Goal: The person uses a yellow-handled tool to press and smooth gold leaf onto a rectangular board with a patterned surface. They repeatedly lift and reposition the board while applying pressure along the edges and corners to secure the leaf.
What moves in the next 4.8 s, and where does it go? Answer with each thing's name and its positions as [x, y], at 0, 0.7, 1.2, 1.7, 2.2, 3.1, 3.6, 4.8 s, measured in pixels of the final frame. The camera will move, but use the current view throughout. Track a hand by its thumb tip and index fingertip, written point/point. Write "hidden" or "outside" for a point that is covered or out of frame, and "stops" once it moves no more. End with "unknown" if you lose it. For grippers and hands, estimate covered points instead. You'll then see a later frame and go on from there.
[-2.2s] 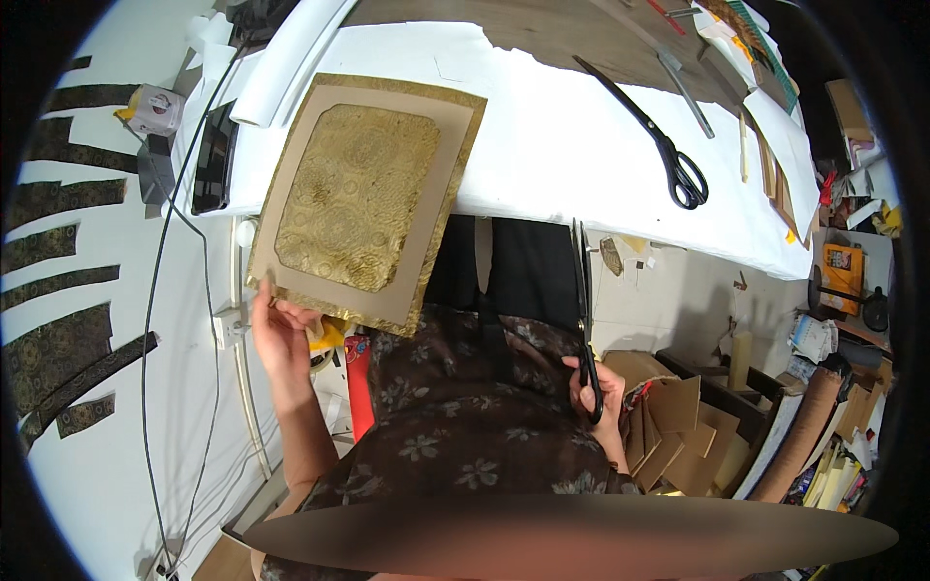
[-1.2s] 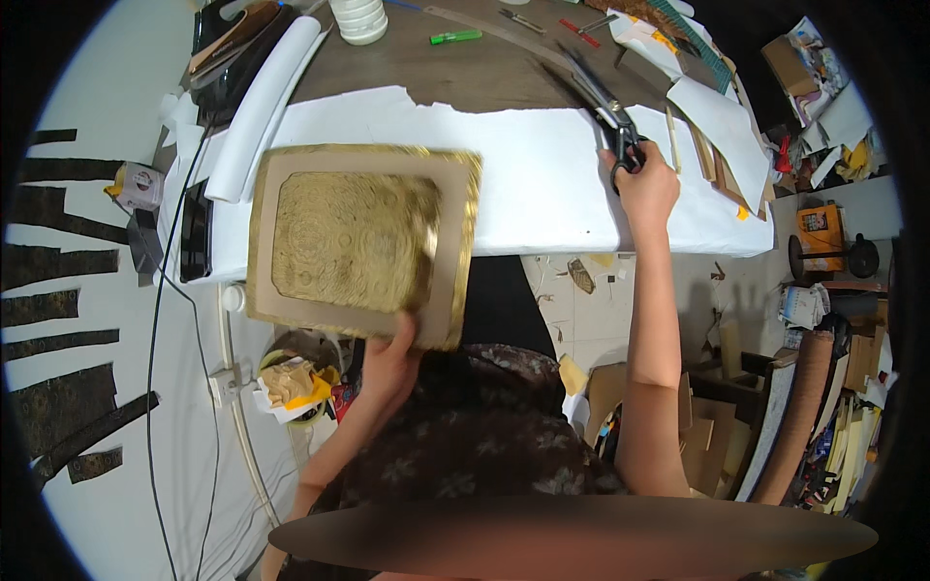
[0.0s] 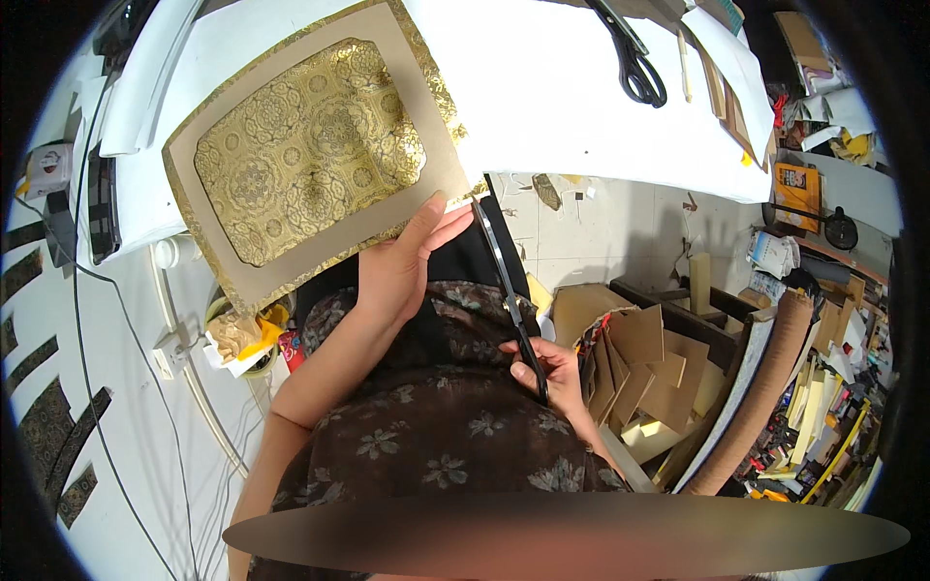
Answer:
gold brocade-covered board: [311, 153] [315, 152] [316, 150] [321, 146] [358, 122] [410, 104] stops
black-handled steel scissors: [513, 308] [514, 304] [515, 306] [516, 307] [532, 306] [489, 332] [484, 334] [498, 334]
left hand: [435, 200]/[439, 184] [439, 201]/[443, 186] [440, 203]/[436, 181] [440, 196]/[439, 180] [456, 253]/[468, 237] [380, 232]/[389, 216] stops
right hand: [508, 369]/[504, 347] [508, 368]/[504, 347] [505, 366]/[503, 347] [508, 367]/[504, 348] [521, 367]/[525, 339] [519, 398]/[508, 365] [512, 394]/[502, 365] [520, 392]/[515, 364]

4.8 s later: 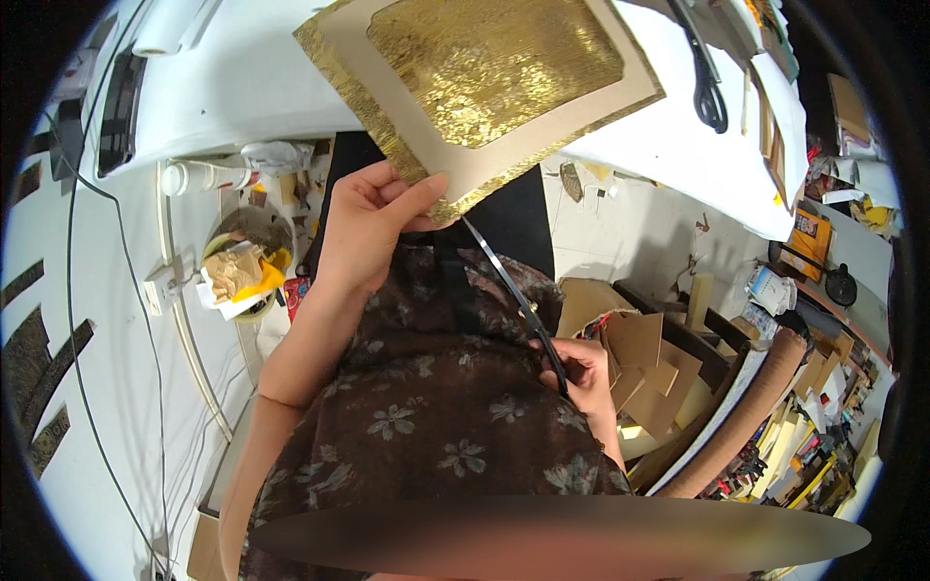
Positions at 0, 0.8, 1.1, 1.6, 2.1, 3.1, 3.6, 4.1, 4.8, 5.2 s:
gold brocade-covered board: [488, 65] [393, 45] [374, 39] [154, 234] [171, 283] [247, 136] [166, 149] [147, 189] [156, 184] [153, 193]
black-handled steel scissors: [530, 312] [632, 19] [646, 20] stops
left hand: [437, 181]/[440, 174] [341, 156]/[352, 142] [295, 150]/[321, 130] [73, 343]/[43, 321] [88, 338]/[86, 333] [91, 154]/[95, 132] unknown
right hand: [537, 374]/[536, 345] [648, 81]/[665, 56] [480, 99]/[452, 39] [91, 206]/[44, 186] unknown

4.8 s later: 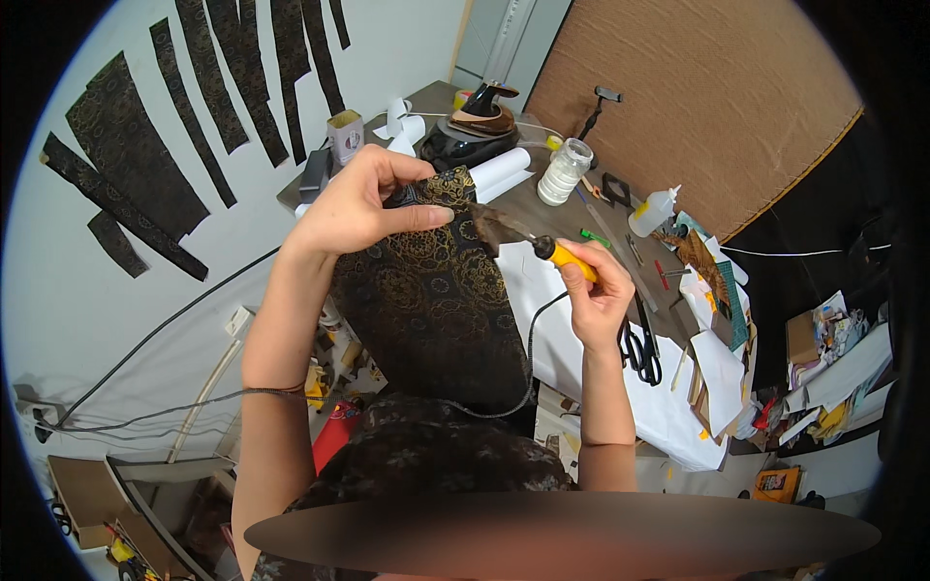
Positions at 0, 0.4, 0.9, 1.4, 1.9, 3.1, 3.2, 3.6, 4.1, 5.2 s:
gold brocade-covered board: [433, 290] [429, 292] [417, 278] [420, 278] [413, 275] [446, 283] [453, 290] [461, 297] [479, 291] [474, 278]
yellow-handled mini iron: [542, 245] [531, 251] [585, 248] [536, 271] [549, 265] [592, 371] [585, 377] [566, 381] [535, 387] [537, 393]
left hand: [442, 226]/[431, 213] [449, 226]/[435, 213] [425, 199]/[421, 190] [439, 200]/[434, 191] [425, 194]/[428, 182] [462, 362]/[477, 352] [455, 370]/[474, 356] [437, 377]/[440, 375] [490, 360]/[483, 340] [494, 358]/[489, 351]
right hand: [560, 261]/[562, 242] [545, 267]/[545, 250] [605, 268]/[591, 255] [553, 284]/[551, 268] [564, 284]/[548, 277] [599, 387]/[574, 389] [591, 393]/[569, 395] [572, 396]/[550, 400] [545, 402]/[522, 406] [539, 409]/[523, 406]

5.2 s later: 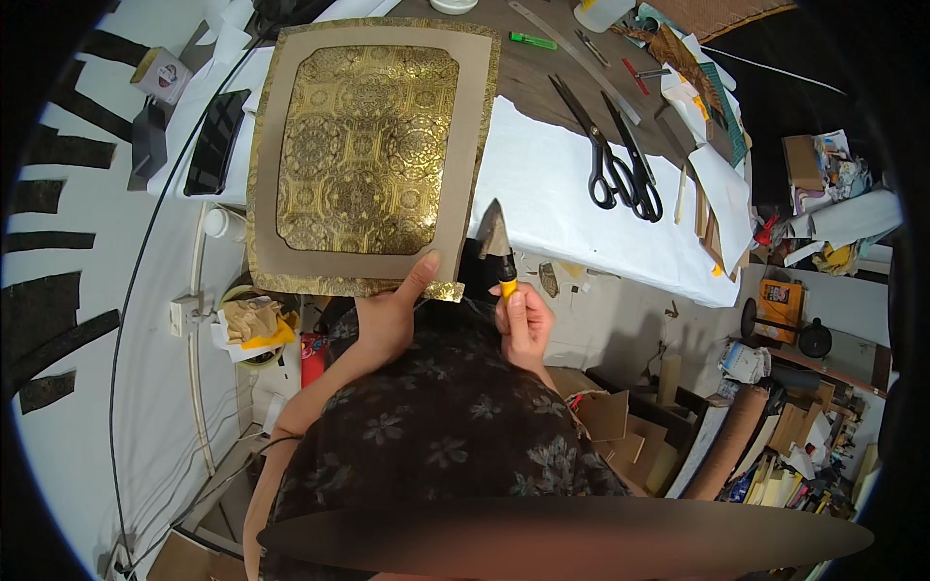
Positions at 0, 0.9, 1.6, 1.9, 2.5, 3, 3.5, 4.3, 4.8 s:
gold brocade-covered board: [368, 150] [389, 176] [386, 175] [383, 171] [390, 161] [396, 131] [415, 152] [434, 28] outside
yellow-handled mini iron: [506, 270] [532, 268] [572, 268] [573, 274] [591, 268] [654, 256] [619, 197] [676, 252] [713, 154]
left hand: [429, 255]/[421, 243] [440, 253]/[434, 236] [445, 82]/[441, 74] [438, 78]/[435, 74] [444, 81]/[432, 75] [469, 58]/[465, 35] [551, 85]/[494, 44] outside [442, 157]/[484, 163]
right hand: [513, 293]/[494, 291] [548, 279]/[510, 298] [589, 278]/[543, 293] [592, 283]/[546, 297] [606, 276]/[566, 296] [673, 278]/[645, 262] [652, 224]/[627, 219] [683, 293]/[649, 251] [585, 179]/[658, 156]

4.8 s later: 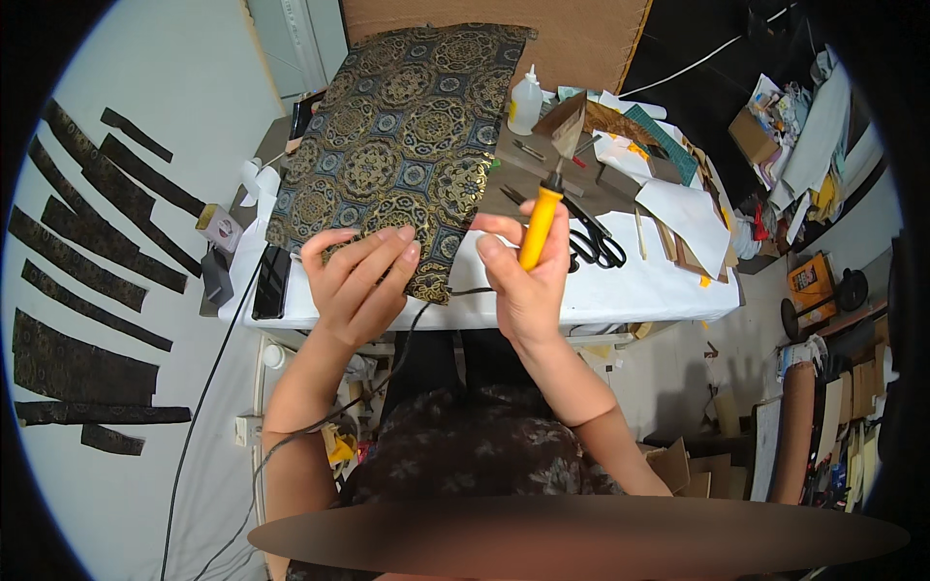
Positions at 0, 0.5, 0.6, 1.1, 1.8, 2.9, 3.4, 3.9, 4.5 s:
gold brocade-covered board: [400, 145] [376, 139] [370, 143] [349, 165] [349, 167] [337, 171] [357, 171] [367, 168] [369, 161]
yellow-handled mini iron: [552, 186] [565, 196] [560, 201] [513, 256] [487, 270] [528, 256] [519, 236] [527, 229] [555, 242]
left hand: [399, 254]/[412, 249] [404, 297]/[382, 251] [407, 284]/[383, 249] [388, 266]/[366, 237] [406, 272]/[374, 236] [407, 283]/[362, 248] [422, 293]/[378, 253] [427, 294]/[395, 261] [418, 272]/[407, 233]
right hand: [476, 241]/[525, 208] [469, 232]/[523, 205] [473, 232]/[516, 210] [525, 275]/[529, 268] [504, 281]/[504, 286] [543, 277]/[542, 275] [539, 256]/[532, 256] [547, 250]/[546, 262] [529, 277]/[536, 272]

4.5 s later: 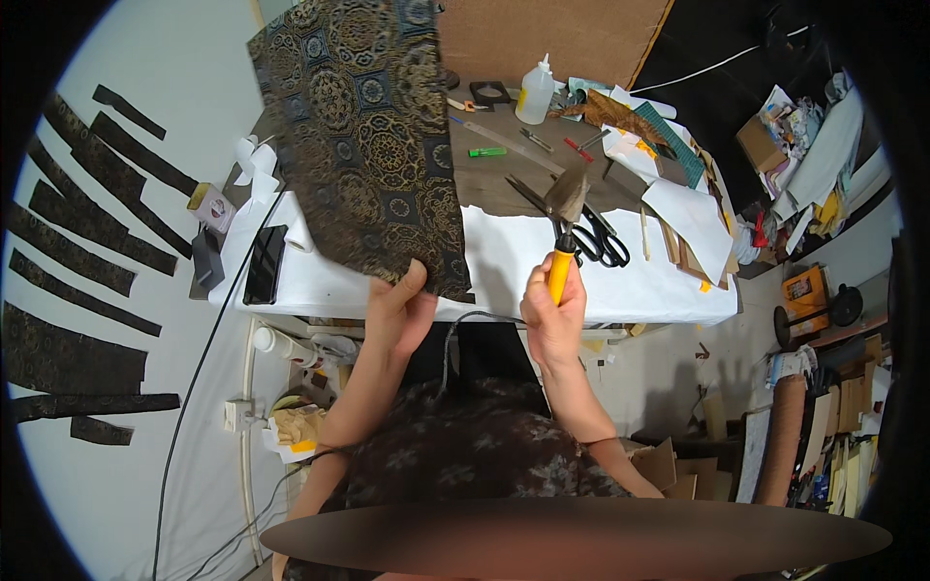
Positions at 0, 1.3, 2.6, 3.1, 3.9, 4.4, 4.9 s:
gold brocade-covered board: [371, 145] [436, 242] [434, 233] [434, 233] [435, 235] [426, 238] [425, 239]
yellow-handled mini iron: [564, 241] [577, 244] [451, 293] [478, 265] [463, 275] [495, 284] [473, 279]
left hand: [419, 265]/[407, 223] [371, 272]/[357, 254] [391, 294]/[401, 285] [387, 289]/[398, 276] [391, 292]/[409, 273] [387, 296]/[402, 273] [407, 300]/[419, 274]
right hand: [536, 277]/[542, 271] [583, 257]/[577, 256] [464, 293]/[478, 288] [490, 263]/[501, 261] [476, 271]/[490, 269] [511, 283]/[519, 277] [487, 277]/[499, 276]

